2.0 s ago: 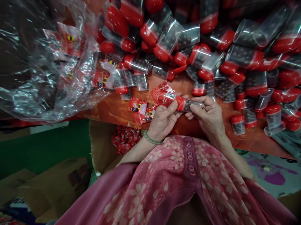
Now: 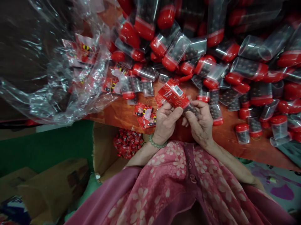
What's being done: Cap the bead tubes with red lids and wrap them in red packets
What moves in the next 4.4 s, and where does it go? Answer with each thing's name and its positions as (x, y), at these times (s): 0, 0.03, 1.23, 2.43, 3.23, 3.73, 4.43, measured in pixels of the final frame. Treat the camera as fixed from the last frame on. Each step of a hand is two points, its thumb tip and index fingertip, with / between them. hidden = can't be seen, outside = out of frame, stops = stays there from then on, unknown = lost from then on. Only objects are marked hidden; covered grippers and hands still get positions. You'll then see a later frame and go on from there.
red-capped bead tube: (189, 108) (188, 108) (188, 106) (191, 101) (191, 102) (191, 105) (189, 103)
red printed packet: (175, 95) (174, 96) (176, 93) (180, 92) (181, 93) (182, 95) (182, 96)
left hand: (183, 106)/(184, 107) (183, 105)/(184, 107) (187, 100)/(193, 101) (193, 97)/(190, 98) (193, 98)/(195, 102) (193, 99)/(197, 102) (191, 103)/(191, 100)
right hand: (187, 111)/(189, 105) (185, 112)/(188, 106) (190, 113)/(188, 111) (192, 110)/(190, 106) (192, 112)/(189, 108) stops

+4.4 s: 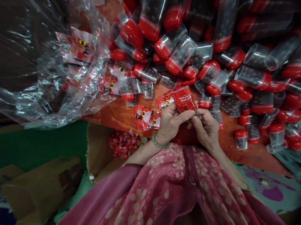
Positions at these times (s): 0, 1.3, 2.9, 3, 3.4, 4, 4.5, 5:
red-capped bead tube: (192, 108) (195, 121) hidden hidden hidden hidden hidden hidden
red printed packet: (184, 101) (193, 120) hidden hidden hidden hidden hidden hidden
red printed packet: hidden (172, 114) (172, 114) (172, 114) (176, 112) (180, 118) (183, 123) (185, 130)
red-capped bead tube: (217, 118) (217, 118) (217, 118) (217, 118) (217, 118) (221, 124) (224, 129) (223, 137)
left hand: (195, 110)/(193, 105) (203, 130)/(201, 132) unknown
right hand: (192, 117)/(190, 115) (199, 136)/(206, 127) (185, 118)/(179, 115) (184, 119)/(180, 117) (184, 122)/(178, 118) (209, 122)/(215, 113) (214, 131)/(223, 123) (226, 145)/(227, 132)

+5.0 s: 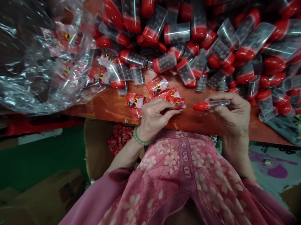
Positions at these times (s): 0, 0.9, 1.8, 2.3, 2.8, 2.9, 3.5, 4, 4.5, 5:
red printed packet: (176, 107) (177, 118) (177, 118) (181, 116) (181, 120) (182, 121) (184, 126) stops
red-capped bead tube: (211, 105) (194, 115) (193, 113) (190, 109) (192, 111) (193, 112) (194, 116) (192, 116) (192, 118) (191, 119)
left hand: (181, 111)/(175, 110) (184, 119)/(179, 118) (183, 119)/(180, 118) (187, 117)/(184, 122) (194, 120)/(188, 122) (194, 121)/(187, 123) (197, 123)/(191, 128) (196, 126)/(188, 127) (198, 126)/(190, 128) (196, 123)/(188, 130)
right hand: (213, 107)/(213, 98) (192, 118)/(191, 115) (189, 116)/(189, 116) (188, 107)/(188, 104) (187, 107)/(191, 105) (187, 108)/(191, 107) (190, 116)/(192, 112) (189, 116)/(192, 113) (189, 118)/(190, 115) (192, 113)/(192, 108)

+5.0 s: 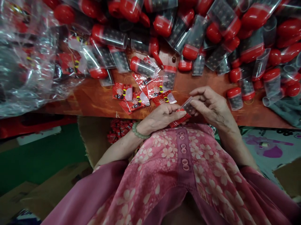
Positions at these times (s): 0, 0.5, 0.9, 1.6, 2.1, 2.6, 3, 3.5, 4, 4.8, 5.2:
red-capped bead tube: (187, 109) (184, 109) (178, 113) hidden hidden hidden hidden hidden hidden hidden hidden
red printed packet: (165, 99) (165, 99) (165, 99) (163, 103) (163, 94) (171, 101) (170, 103) (173, 106) (175, 111) (175, 114) (174, 112)
red-capped bead tube: hidden hidden hidden hidden (216, 54) (216, 54) (202, 66) (206, 94) (192, 108) stops
left hand: (193, 114)/(184, 121) (191, 107)/(188, 115) (182, 109)/(185, 114) (107, 136)/(99, 132) (170, 100)/(167, 103) (174, 100)/(168, 105) (173, 101)/(170, 107) (177, 110)/(169, 110) (179, 114)/(173, 113) (181, 116)/(181, 117) (183, 112)/(184, 113)
right hand: (188, 102)/(188, 96) (180, 116)/(180, 97) (175, 115)/(172, 103) (167, 95)/(166, 92) (175, 99)/(171, 102) (188, 73)/(196, 57) (201, 78)/(200, 63) (206, 103)/(207, 89) (196, 114)/(188, 107) (193, 114)/(183, 109) (191, 112)/(182, 110)

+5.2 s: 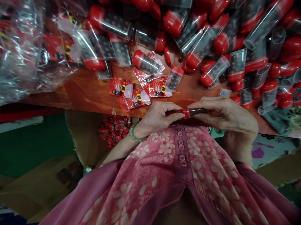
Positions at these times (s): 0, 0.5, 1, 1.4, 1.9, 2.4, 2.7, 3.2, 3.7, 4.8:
red printed packet: (176, 114) (176, 114) (177, 117) (175, 117) (177, 115) (177, 116) (177, 115) (180, 118) (173, 100) (165, 78)
red-capped bead tube: (195, 113) (194, 113) (196, 115) (195, 113) (198, 113) (192, 112) (192, 112) (200, 114) (203, 113) (190, 95)
left hand: (185, 115)/(185, 115) (184, 116)/(184, 117) (186, 117)/(181, 122) (182, 117)/(172, 125) (182, 117)/(178, 118) (182, 120)/(181, 120) (186, 120)/(180, 121) (195, 117)/(191, 114) (177, 116)/(173, 114) (180, 86)/(177, 96)
right hand: (194, 116)/(185, 114) (195, 117)/(184, 113) (196, 117)/(184, 114) (197, 116)/(184, 113) (199, 115)/(186, 113) (193, 114)/(179, 112) (193, 111)/(181, 114) (195, 111)/(185, 109) (198, 103)/(189, 94) (183, 100)/(181, 80)

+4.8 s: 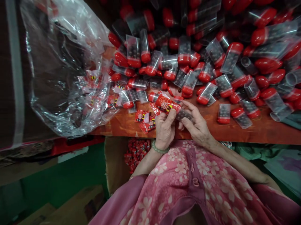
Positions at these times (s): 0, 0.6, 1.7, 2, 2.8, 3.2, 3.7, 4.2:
red printed packet: (167, 105) (169, 103) (185, 116) (188, 121) hidden hidden hidden hidden
red-capped bead tube: (182, 113) (185, 114) (192, 122) (191, 124) hidden hidden hidden hidden
red-capped bead tube: (224, 114) (224, 114) (224, 114) (224, 114) (224, 114) (214, 116) (218, 112) (207, 113)
clear bead tube with red rim: (177, 103) (177, 103) (177, 103) (177, 103) (177, 103) (177, 103) (191, 102) (194, 110)
left hand: (176, 108)/(179, 115) (178, 111)/(180, 110) (192, 123)/(201, 117) (196, 129)/(204, 123) (147, 137)/(148, 133) (183, 103)/(172, 102) (193, 102)/(182, 101) (170, 118)/(173, 110)
right hand: (183, 118)/(180, 104) (184, 121)/(185, 112) (189, 133)/(198, 120) (191, 138)/(199, 128) (225, 117)/(228, 111) (206, 122)/(213, 108) (218, 112)/(220, 101) (203, 115)/(203, 109)

